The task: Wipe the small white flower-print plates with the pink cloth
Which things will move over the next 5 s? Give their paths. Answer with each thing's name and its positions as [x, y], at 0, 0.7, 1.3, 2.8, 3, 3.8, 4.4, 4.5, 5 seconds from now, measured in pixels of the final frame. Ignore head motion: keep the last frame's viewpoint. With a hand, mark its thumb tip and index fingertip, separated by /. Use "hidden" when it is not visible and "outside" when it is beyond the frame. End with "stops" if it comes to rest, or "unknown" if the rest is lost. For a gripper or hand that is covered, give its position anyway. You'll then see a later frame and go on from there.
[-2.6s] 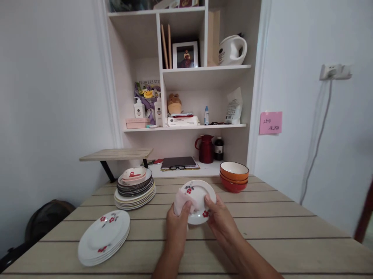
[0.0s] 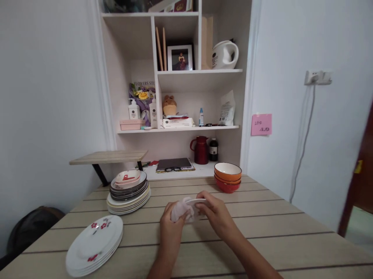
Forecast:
pink cloth: [181, 210] [177, 205] [189, 214] [189, 214] [186, 212] [175, 205] [186, 212] [182, 210] [180, 205]
left hand: [188, 209]/[185, 206] [184, 205]/[182, 202] [183, 218]/[191, 207] [185, 221]/[191, 209] [188, 215]/[188, 206] [183, 203]/[185, 203] [188, 214]/[187, 206] [190, 210]/[187, 205] [188, 206]/[188, 207]
right hand: [198, 204]/[198, 207] [195, 200]/[192, 196] [201, 206]/[198, 211] [203, 210]/[195, 205] [199, 205]/[196, 204] [199, 199]/[199, 195] [199, 205]/[196, 207] [198, 204]/[197, 205] [201, 197]/[200, 195]

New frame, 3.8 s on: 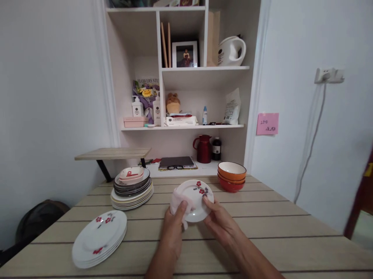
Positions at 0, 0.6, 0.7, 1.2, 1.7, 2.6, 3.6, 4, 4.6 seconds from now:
small white flower-print plate: [194, 201] [195, 207] [196, 211] [198, 204] [194, 208] [192, 202] [198, 204] [196, 202] [195, 206]
pink cloth: [179, 202] [189, 209] [186, 207] [183, 202] [188, 210] [176, 202] [183, 202] [179, 204] [188, 209]
left hand: [187, 201]/[188, 200] [191, 212]/[191, 204] [193, 207]/[190, 203] [191, 203]/[191, 205] [185, 213]/[188, 205] [186, 201]/[185, 201] [191, 203]/[188, 201] [188, 203]/[185, 200] [185, 213]/[190, 203]
right hand: [202, 197]/[202, 193] [203, 203]/[200, 204] [202, 201]/[201, 203] [205, 194]/[204, 193] [205, 203]/[202, 204] [200, 196]/[200, 192] [205, 195]/[206, 194] [202, 196]/[201, 191] [205, 201]/[200, 203]

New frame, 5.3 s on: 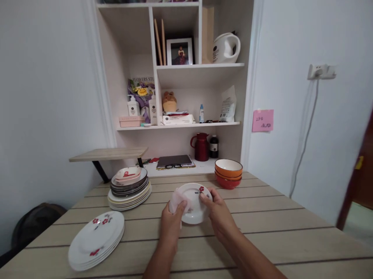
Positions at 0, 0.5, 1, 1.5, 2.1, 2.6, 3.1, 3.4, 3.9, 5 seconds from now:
pink cloth: [178, 201] [179, 203] [186, 208] [179, 203] [178, 200] [178, 202] [184, 205] [184, 205] [186, 207] [177, 199]
left hand: [186, 201]/[184, 201] [186, 203]/[183, 200] [180, 212]/[187, 203] [187, 202]/[182, 199] [184, 200]/[185, 200] [184, 201]/[181, 200] [178, 210]/[184, 203] [178, 210]/[184, 202] [184, 213]/[187, 206] [184, 199]/[185, 197]
right hand: [201, 195]/[203, 196] [200, 197]/[200, 192] [204, 200]/[196, 194] [200, 196]/[201, 198] [200, 195]/[202, 193] [195, 198]/[199, 188] [200, 197]/[197, 195] [201, 199]/[196, 199] [200, 200]/[193, 198] [198, 195]/[198, 193]

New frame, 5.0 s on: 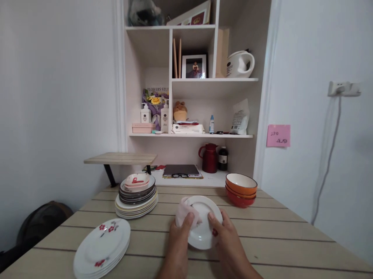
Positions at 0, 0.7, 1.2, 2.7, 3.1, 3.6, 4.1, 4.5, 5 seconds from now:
small white flower-print plate: [202, 222] [200, 217] [201, 222] [195, 217] [196, 217] [201, 220] [202, 223] [203, 218] [205, 219]
pink cloth: [186, 213] [185, 214] [196, 224] [181, 210] [180, 211] [193, 223] [187, 216] [187, 215] [193, 221]
left hand: [195, 214]/[194, 212] [195, 217]/[190, 211] [187, 231]/[197, 220] [190, 212]/[186, 208] [189, 214]/[182, 207] [197, 228]/[195, 215] [197, 216]/[192, 212] [197, 216]/[194, 213] [199, 224]/[195, 218]
right hand: [210, 211]/[209, 208] [206, 220]/[206, 209] [212, 226]/[206, 219] [208, 212]/[200, 208] [202, 218]/[202, 205] [208, 218]/[208, 216] [210, 212]/[210, 217] [211, 209]/[209, 204] [213, 213]/[211, 205]

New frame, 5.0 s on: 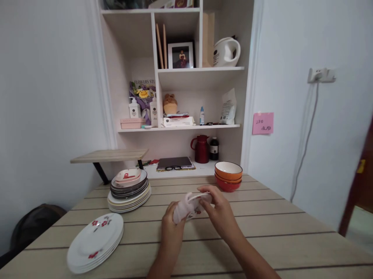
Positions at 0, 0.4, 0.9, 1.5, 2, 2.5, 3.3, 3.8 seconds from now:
pink cloth: [183, 208] [185, 210] [179, 205] [180, 204] [184, 209] [176, 203] [177, 206] [183, 209]
left hand: [188, 210]/[186, 205] [187, 213]/[187, 207] [186, 204]/[184, 198] [187, 207]/[183, 202] [186, 215]/[186, 206] [184, 204]/[182, 196] [185, 206]/[182, 202] [185, 213]/[184, 205]
right hand: [201, 200]/[199, 193] [200, 202]/[196, 204] [199, 197]/[199, 198] [199, 199]/[198, 191] [199, 203]/[199, 208] [196, 201]/[195, 199] [196, 203]/[197, 194] [197, 205]/[196, 207]

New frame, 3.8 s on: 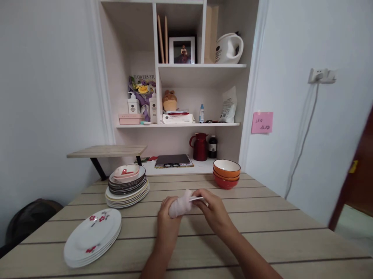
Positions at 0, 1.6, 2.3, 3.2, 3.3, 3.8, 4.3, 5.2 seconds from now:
small white flower-print plate: [188, 203] [190, 210] [185, 207] [187, 213] [186, 214] [186, 203] [186, 199] [192, 204]
pink cloth: [181, 205] [178, 200] hidden [178, 201] [176, 200] [170, 197] [172, 198] [185, 207]
right hand: [195, 201]/[193, 203] [193, 198]/[192, 199] [190, 200]/[189, 194] [190, 207]/[192, 208] [189, 207]/[188, 205] [190, 199]/[188, 194] [191, 199]/[189, 198] [197, 201]/[197, 199]

